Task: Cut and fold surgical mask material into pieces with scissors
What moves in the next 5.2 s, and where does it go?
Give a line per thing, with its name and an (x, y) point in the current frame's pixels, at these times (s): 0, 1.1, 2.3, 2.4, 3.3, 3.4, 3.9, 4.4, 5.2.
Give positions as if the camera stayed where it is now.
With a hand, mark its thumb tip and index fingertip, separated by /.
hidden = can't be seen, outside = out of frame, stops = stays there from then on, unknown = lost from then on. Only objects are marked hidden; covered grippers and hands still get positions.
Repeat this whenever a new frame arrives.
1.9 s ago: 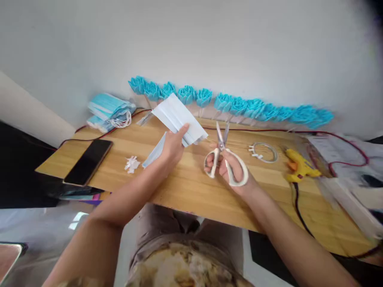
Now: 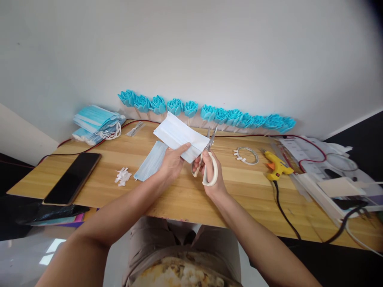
light blue surgical mask: (181, 136) (166, 127) (155, 110) (158, 112) (186, 128) (181, 125) (180, 127) (166, 122) (173, 124)
white-handled scissors: (207, 155) (194, 161) (200, 165) (209, 173) (213, 153) (213, 152) (213, 153) (214, 156) (205, 160)
left hand: (194, 142)/(195, 145) (178, 132)/(175, 129) (169, 123)/(164, 116) (170, 124)/(166, 116) (196, 144)/(191, 139) (193, 141)/(189, 137) (192, 142)/(189, 139) (181, 133)/(177, 132) (187, 136)/(185, 135)
right hand: (204, 150)/(200, 158) (189, 157)/(184, 155) (197, 159)/(191, 163) (204, 168)/(196, 168) (199, 158)/(203, 146) (200, 157)/(202, 147) (200, 156)/(202, 146) (205, 153)/(201, 150) (198, 159)/(193, 158)

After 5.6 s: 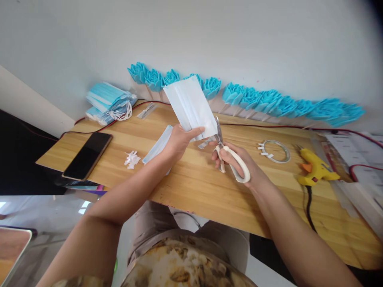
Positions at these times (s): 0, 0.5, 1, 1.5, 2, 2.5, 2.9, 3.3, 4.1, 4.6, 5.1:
light blue surgical mask: (191, 108) (191, 106) (190, 107) (190, 108) (190, 106) (190, 106) (190, 107) (190, 107) (189, 108) (189, 108) (181, 99)
left hand: (207, 127)/(202, 122) (208, 127)/(203, 123) (207, 127)/(202, 122) (207, 127)/(202, 123) (207, 127)/(202, 125) (207, 127)/(201, 123) (207, 127)/(202, 124) (207, 127)/(201, 124) (205, 125)/(199, 116) (205, 125)/(199, 117) (199, 120)/(193, 109)

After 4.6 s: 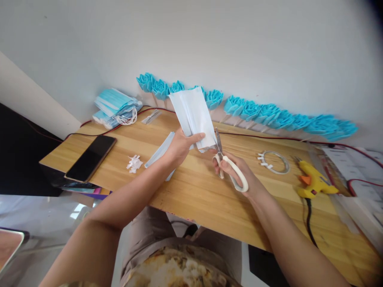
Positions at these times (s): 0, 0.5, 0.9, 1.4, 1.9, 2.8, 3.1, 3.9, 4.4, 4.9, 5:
light blue surgical mask: (193, 117) (186, 109) (191, 115) (174, 108) (184, 110) (200, 120) (199, 119) (201, 121) stops
white-handled scissors: (223, 160) (223, 160) (223, 160) (224, 169) (226, 163) (226, 158) stops
left hand: (207, 133)/(202, 125) (202, 129)/(197, 118) (208, 132)/(203, 126) (191, 120)/(181, 110) (201, 126)/(193, 116) (214, 141)/(206, 132) (214, 141)/(207, 132) (214, 142)/(207, 132) (214, 143)/(206, 132) (211, 139)/(204, 131) (211, 139)/(204, 130)
right hand: (219, 160)/(211, 159) (218, 161)/(207, 156) (219, 161)/(208, 156) (218, 171)/(207, 165) (219, 162)/(210, 161) (221, 159)/(216, 162) (222, 158)/(215, 161) (220, 158)/(214, 162) (221, 158)/(217, 164) (222, 156)/(221, 168) (221, 156)/(221, 168)

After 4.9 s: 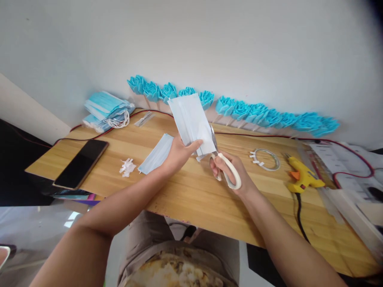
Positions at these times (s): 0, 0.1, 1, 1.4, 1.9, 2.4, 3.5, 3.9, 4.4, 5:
light blue surgical mask: (191, 124) (191, 124) (191, 123) (191, 123) (191, 123) (186, 126) (181, 124) (180, 124) (173, 121) (183, 124)
left hand: (202, 139)/(196, 132) (203, 139)/(196, 131) (202, 139)/(195, 128) (203, 138)/(196, 128) (201, 136)/(197, 128) (201, 136)/(195, 129) (196, 132)/(191, 126) (194, 131)/(189, 125) (185, 126)/(178, 118) (196, 132)/(190, 125)
right hand: (213, 156)/(213, 167) (212, 156)/(214, 168) (209, 158)/(215, 168) (209, 157)/(214, 167) (208, 158)/(214, 166) (205, 162)/(209, 168) (206, 162)/(210, 141) (207, 162)/(211, 141) (212, 165)/(210, 145) (213, 164)/(208, 145)

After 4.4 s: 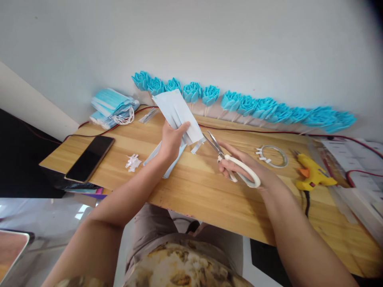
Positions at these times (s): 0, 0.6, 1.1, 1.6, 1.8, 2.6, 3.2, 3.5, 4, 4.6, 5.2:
light blue surgical mask: (178, 116) (188, 120) (198, 127) stops
left hand: (190, 122)/(182, 113) (202, 128)/(195, 121) (211, 136)/(201, 127) (212, 138)/(203, 129) (211, 136)/(201, 124) (205, 132)/(197, 122) (207, 134)/(198, 122) stops
right hand: (218, 161)/(215, 141) (219, 160)/(213, 141) (216, 155)/(217, 135) (215, 155)/(215, 136) (215, 155)/(213, 136) (216, 153)/(213, 137) (217, 152)/(214, 137) (215, 153)/(214, 138) (215, 153)/(214, 138) (213, 154)/(214, 138) (212, 155)/(213, 138)

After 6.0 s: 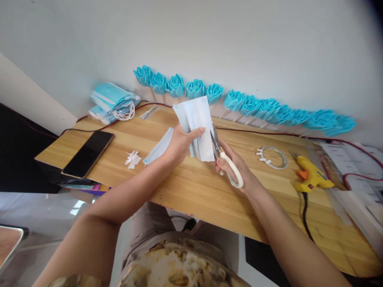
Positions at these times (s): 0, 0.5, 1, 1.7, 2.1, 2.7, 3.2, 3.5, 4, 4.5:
light blue surgical mask: (196, 127) (197, 129) (193, 125) (205, 136) stops
left hand: (208, 127)/(199, 119) (208, 128)/(199, 119) (203, 124)/(191, 114) (215, 138)/(205, 127) (214, 136)/(205, 126) (215, 136)/(204, 126) (213, 136)/(204, 130) stops
right hand: (214, 158)/(211, 137) (216, 157)/(213, 136) (214, 160)/(211, 138) (218, 154)/(214, 136) (220, 153)/(214, 135) (220, 151)/(215, 137) (220, 150)/(216, 137) (218, 152)/(216, 137) (218, 151)/(216, 137) (215, 152)/(216, 137)

